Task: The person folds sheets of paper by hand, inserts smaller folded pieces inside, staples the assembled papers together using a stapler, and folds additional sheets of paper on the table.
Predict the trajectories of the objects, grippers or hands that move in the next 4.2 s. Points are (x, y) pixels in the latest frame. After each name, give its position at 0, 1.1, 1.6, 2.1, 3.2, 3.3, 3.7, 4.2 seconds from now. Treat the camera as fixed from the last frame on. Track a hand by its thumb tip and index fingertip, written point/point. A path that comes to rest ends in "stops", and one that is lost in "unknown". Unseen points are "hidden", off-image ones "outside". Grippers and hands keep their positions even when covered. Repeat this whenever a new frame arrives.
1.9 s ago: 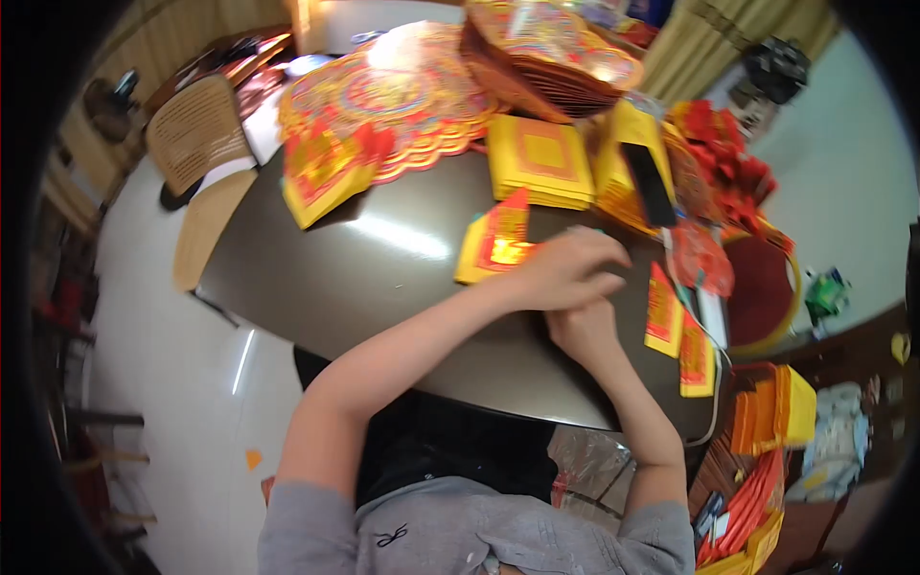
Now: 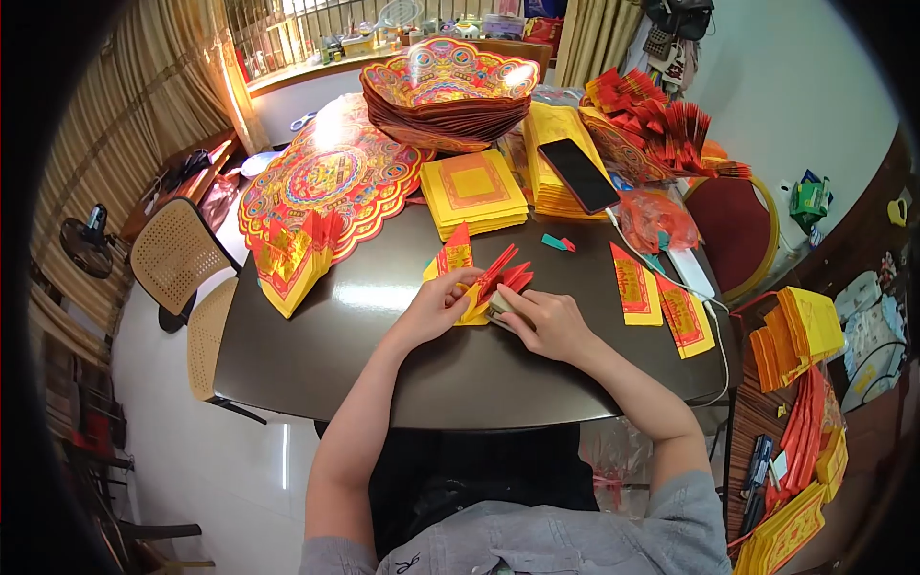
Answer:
folded red and gold paper assembly: (471, 285) (474, 291) (474, 290) (477, 289) (471, 290) (452, 292) stops
left hand: (495, 309)/(509, 290) (499, 314)/(497, 314) (500, 313)/(496, 313) (505, 314)/(500, 316) (514, 288)/(509, 277) (562, 291)/(562, 277) (570, 345)/(567, 350) (543, 318)/(558, 303)

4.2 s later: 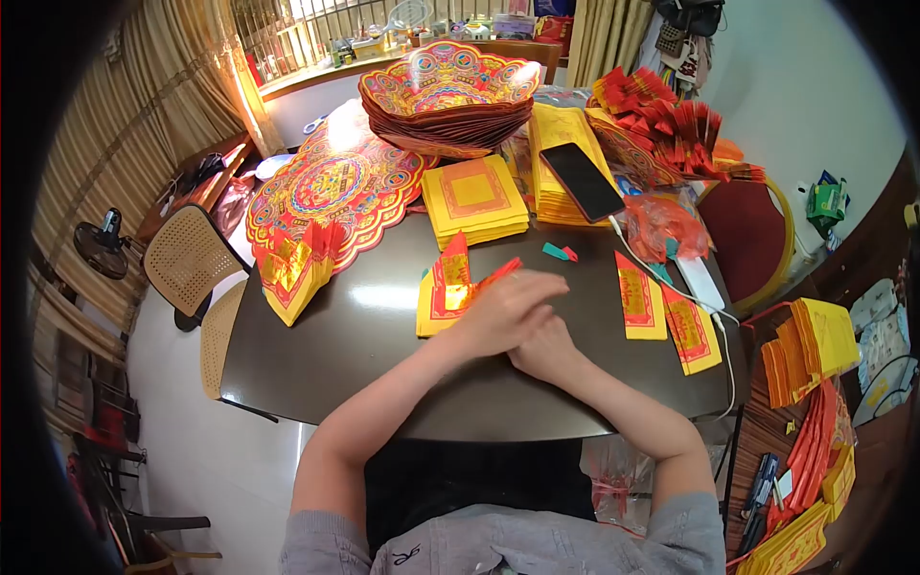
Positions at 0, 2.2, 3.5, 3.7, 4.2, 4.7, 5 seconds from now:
folded red and gold paper assembly: (459, 296) (489, 291) (467, 312) stops
left hand: (567, 318)/(582, 303) (518, 312)/(529, 294) (599, 326)/(608, 322) (608, 327)/(617, 324) (608, 320)/(613, 327) (602, 360)/(607, 359) (597, 393)/(597, 390)

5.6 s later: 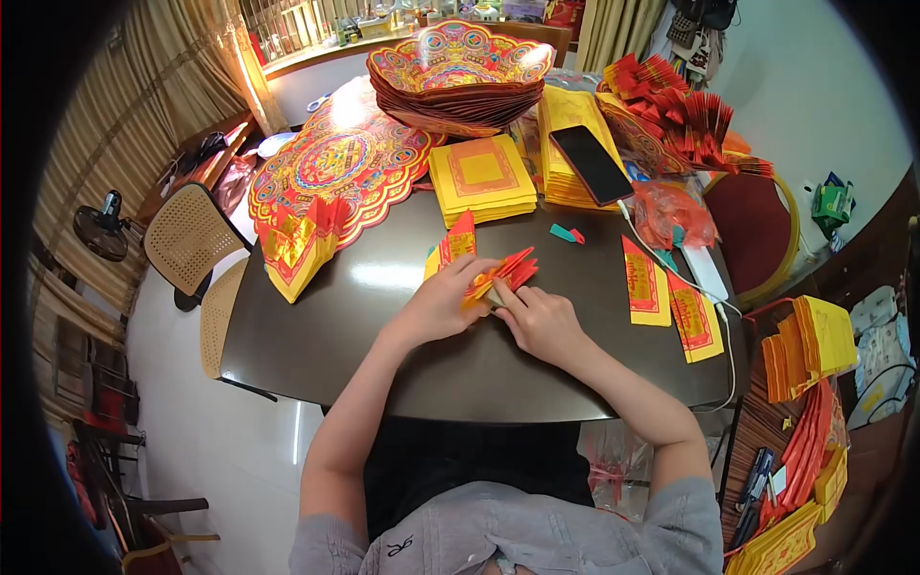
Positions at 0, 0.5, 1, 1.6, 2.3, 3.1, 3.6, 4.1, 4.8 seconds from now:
folded red and gold paper assembly: (477, 273) (483, 263) (488, 268) (493, 270) (497, 271) (471, 286) (471, 286) (471, 286) (461, 268)
beige stapler: (496, 296) (501, 294) (507, 297) (520, 300) (511, 301) hidden hidden hidden (578, 258)
left hand: (507, 296)/(525, 270) (506, 297)/(517, 280) (512, 299)/(520, 288) (531, 294)/(540, 281) (528, 291)/(537, 275) (608, 299)/(612, 299) (578, 362)/(583, 362) (555, 274)/(566, 264) (462, 246)/(443, 222)
right hand: (533, 313)/(531, 290) (549, 299)/(543, 273) (557, 303)/(552, 278) (575, 302)/(567, 276) (569, 304)/(561, 281) (548, 331)/(542, 318) (532, 398)/(526, 389) (541, 322)/(536, 306) (594, 269)/(591, 241)

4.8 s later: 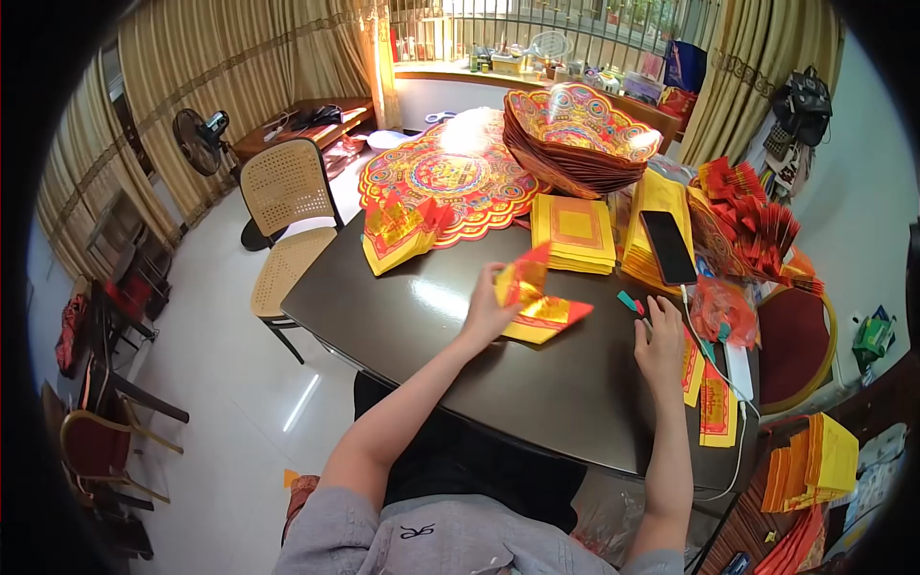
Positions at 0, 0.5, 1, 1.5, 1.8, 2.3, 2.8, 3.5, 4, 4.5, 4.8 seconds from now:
folded red and gold paper assembly: (535, 305) (359, 231) (388, 265) stops
beige stapler: (647, 326) (672, 342) stops
yellow joss paper sheets with red and gold print: hidden hidden hidden (591, 242) (578, 255) (568, 272) (548, 294) (557, 310) stops
left hand: (537, 286)/(527, 258) (414, 279)/(417, 251) (536, 289)/(542, 261) (560, 304)/(567, 286) (565, 300)/(570, 292) (559, 285)/(577, 287) (556, 281)/(583, 287) (561, 283)/(597, 288) unknown
right hand: (647, 346)/(653, 319) (622, 338)/(629, 318) (617, 321)/(619, 310) (611, 284)/(610, 273) (603, 308)/(600, 300) (608, 331)/(620, 309) (588, 330)/(591, 297) (576, 343)/(585, 302) unknown

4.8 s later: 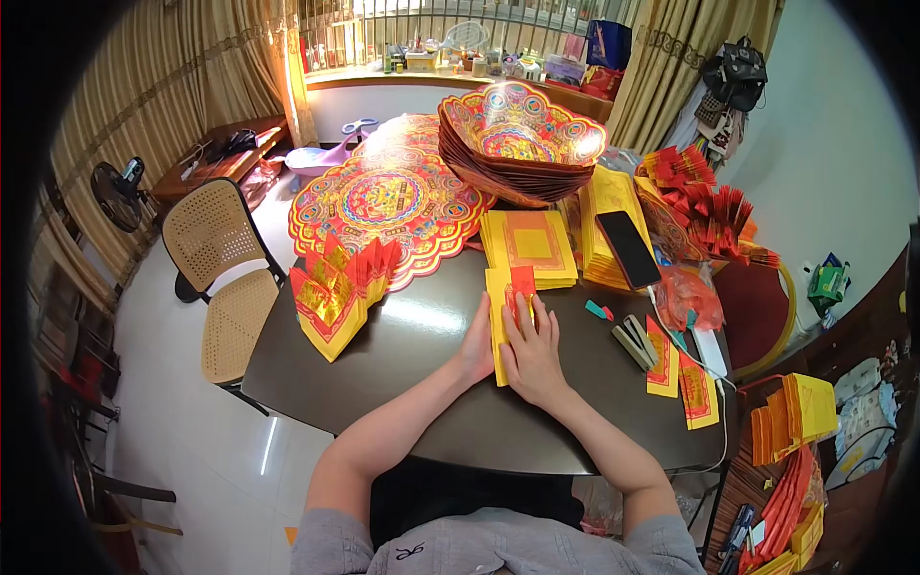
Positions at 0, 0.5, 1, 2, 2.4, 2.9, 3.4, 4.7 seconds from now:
yellow joss paper sheets with red and gold print: (510, 322) (508, 319) (507, 331) (514, 343) (509, 330) (500, 319) (488, 303) (516, 348)
left hand: (514, 293)/(554, 293) (530, 302)/(559, 299) (522, 314)/(543, 317) (525, 314)/(548, 318) (521, 305)/(548, 310) (509, 290)/(543, 292) (496, 275)/(531, 276) (545, 321)/(565, 331)

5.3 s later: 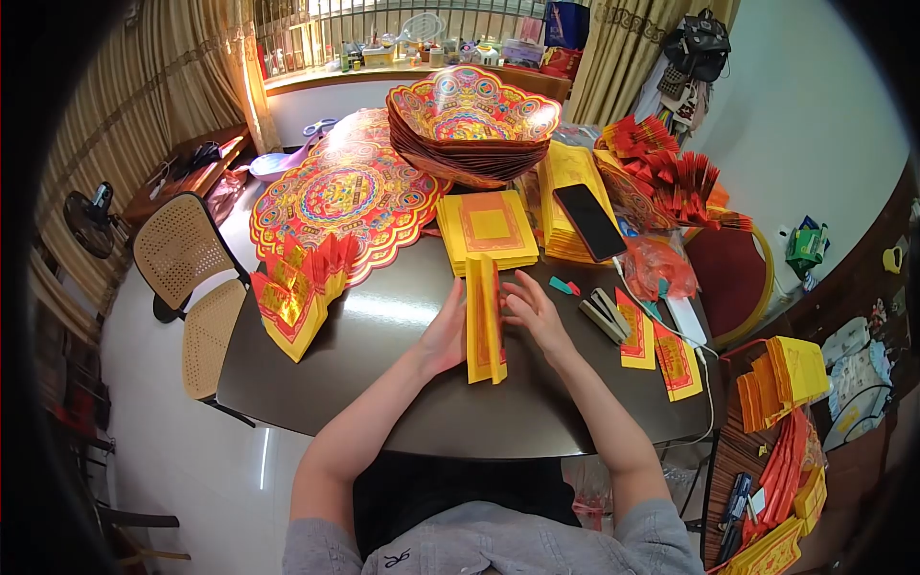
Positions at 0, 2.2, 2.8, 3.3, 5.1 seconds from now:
yellow joss paper sheets with red and gold print: (484, 321) (485, 365) (483, 367) (484, 367) (490, 372)
left hand: (498, 294)/(524, 293) (486, 358)/(511, 333) (482, 368)/(510, 341) (495, 371)/(509, 349) (501, 373)/(513, 355)

